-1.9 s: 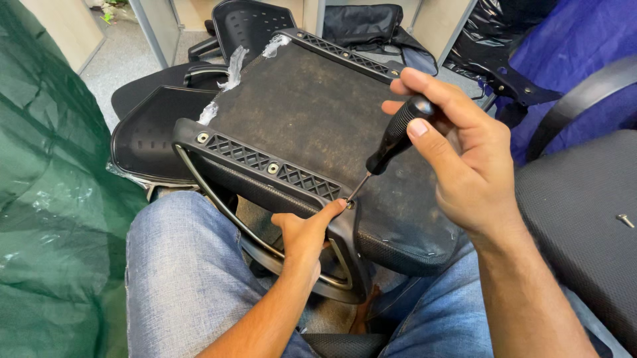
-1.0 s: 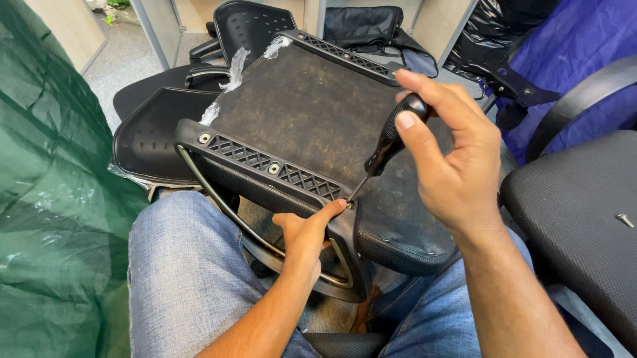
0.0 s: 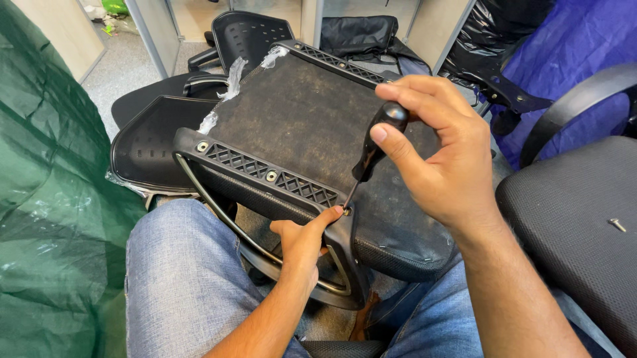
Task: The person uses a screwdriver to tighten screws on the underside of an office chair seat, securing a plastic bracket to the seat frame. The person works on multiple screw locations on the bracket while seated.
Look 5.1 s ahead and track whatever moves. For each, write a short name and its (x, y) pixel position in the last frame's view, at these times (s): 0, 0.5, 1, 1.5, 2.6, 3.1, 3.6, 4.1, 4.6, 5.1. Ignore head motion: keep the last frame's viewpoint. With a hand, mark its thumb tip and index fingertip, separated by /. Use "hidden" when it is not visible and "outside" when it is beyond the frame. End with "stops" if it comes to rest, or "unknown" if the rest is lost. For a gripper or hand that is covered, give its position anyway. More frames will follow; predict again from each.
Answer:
black-handled screwdriver: (374, 147) (366, 149) (362, 151) (374, 149) (388, 149) (384, 145) (385, 149) (391, 151) (386, 149) (384, 149)
right hand: (382, 134)/(387, 97) (370, 136)/(369, 88) (366, 150)/(365, 101) (383, 143)/(385, 98) (387, 129)/(396, 93) (387, 134)/(392, 81) (379, 127)/(392, 88) (384, 125)/(398, 84) (404, 128)/(399, 93) (394, 126)/(397, 92)

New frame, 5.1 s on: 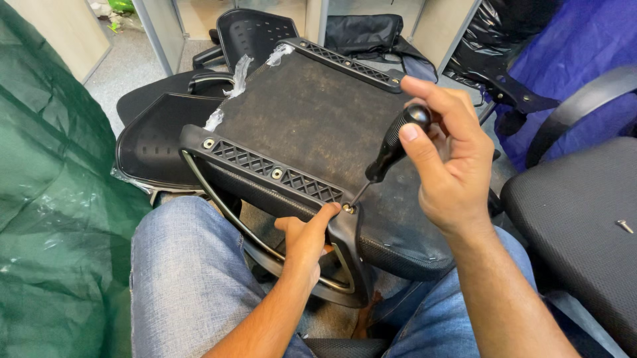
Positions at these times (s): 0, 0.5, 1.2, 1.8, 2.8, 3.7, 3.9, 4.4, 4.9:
right hand: (402, 126)/(405, 91) (408, 129)/(399, 95) (391, 119)/(387, 93) (386, 126)/(389, 82) (406, 121)/(403, 75) (391, 116)/(394, 78) (401, 127)/(405, 79) (396, 127)/(393, 78) (393, 128)/(384, 98)

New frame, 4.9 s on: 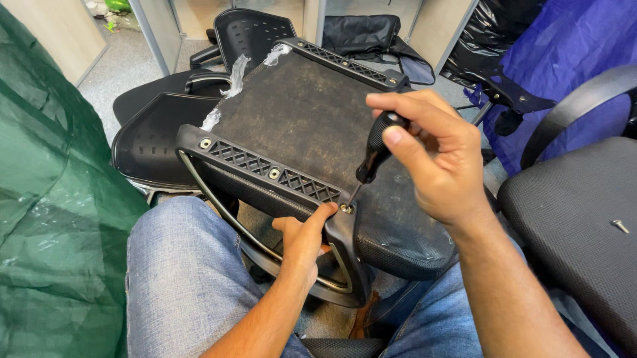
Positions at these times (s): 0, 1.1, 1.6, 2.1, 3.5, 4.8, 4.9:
right hand: (386, 132)/(377, 102) (370, 138)/(379, 102) (381, 132)/(400, 100) (383, 129)/(393, 101) (384, 131)/(389, 87) (394, 140)/(393, 92) (384, 139)/(386, 91)

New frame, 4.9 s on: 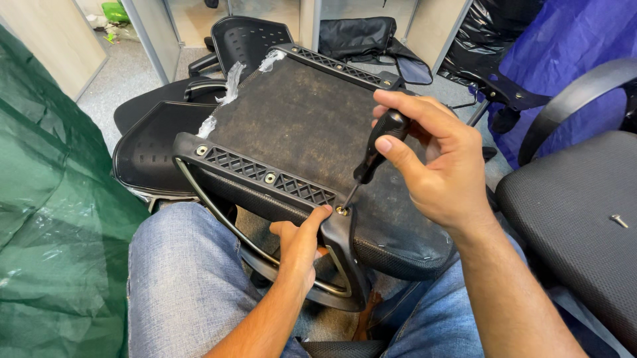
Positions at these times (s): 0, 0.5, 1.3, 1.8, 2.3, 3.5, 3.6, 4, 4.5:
left hand: (326, 207)/(296, 215) (326, 206)/(295, 215) (325, 207)/(292, 216) (325, 207)/(294, 215) (325, 207)/(294, 216) (313, 199)/(301, 203) stops
right hand: (377, 141)/(377, 94) (380, 139)/(372, 92) (376, 132)/(379, 86) (373, 140)/(380, 81) (366, 145)/(380, 95) (374, 146)/(393, 113) (386, 145)/(399, 99) (376, 148)/(386, 97) (371, 146)/(379, 94)

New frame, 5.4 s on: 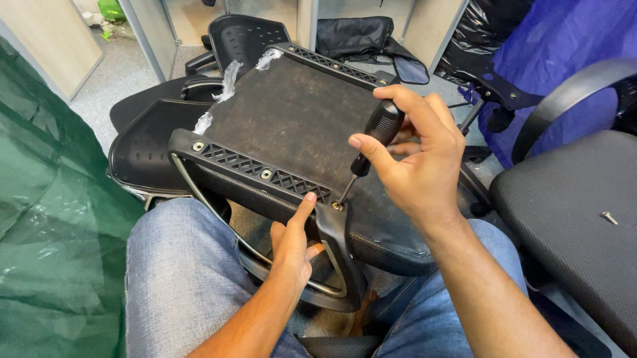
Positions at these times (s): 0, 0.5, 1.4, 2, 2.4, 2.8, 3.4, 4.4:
black-handled screwdriver: (370, 147) (367, 149) (374, 147) (373, 147) (372, 150) (388, 157) (400, 153) (573, 185)
left hand: (311, 197)/(303, 201) (314, 198)/(309, 208) (311, 199)/(314, 208) (310, 200)/(302, 203) (310, 200)/(299, 204) (310, 199)/(297, 208) (316, 198)/(303, 217) (310, 199)/(297, 207)
right hand: (351, 139)/(378, 93) (372, 143)/(366, 100) (380, 139)/(378, 89) (371, 150)/(376, 108) (365, 151)/(378, 112) (378, 138)/(406, 117) (388, 133)/(416, 110) (594, 169)/(636, 168)

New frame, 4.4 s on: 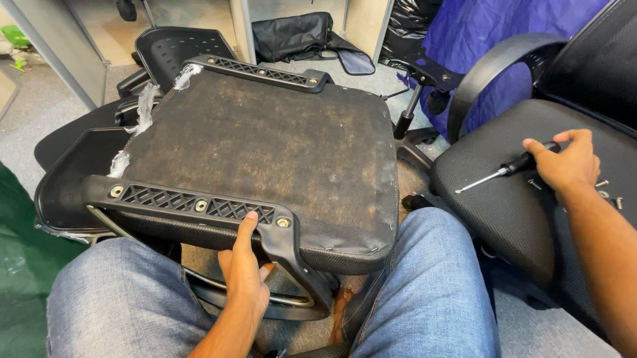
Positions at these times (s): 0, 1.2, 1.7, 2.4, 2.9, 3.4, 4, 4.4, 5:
black office chair seat with armrest brackets: (259, 159) (261, 160) (270, 156) (260, 152) (251, 150) (250, 150) (252, 150) (254, 147) (256, 145)
silver screw: hidden (564, 176) (440, 141) (267, 178) (249, 173) (253, 176) (254, 172) (256, 170) (249, 183)
left hand: (251, 217)/(245, 225) (189, 202)/(195, 205) (219, 206)/(205, 206) (197, 205)/(182, 212) (194, 203)/(188, 207) (198, 206)/(192, 204) (201, 206)/(192, 206) (198, 208)/(192, 209) (226, 211)/(203, 220)
right hand: (529, 148)/(565, 144) (565, 178)/(572, 174) (442, 138)/(451, 125) (274, 174)/(269, 175) (235, 234)/(244, 181) (238, 233)/(249, 181) (238, 230)/(250, 178) (237, 217)/(254, 179) (253, 187)/(245, 178)

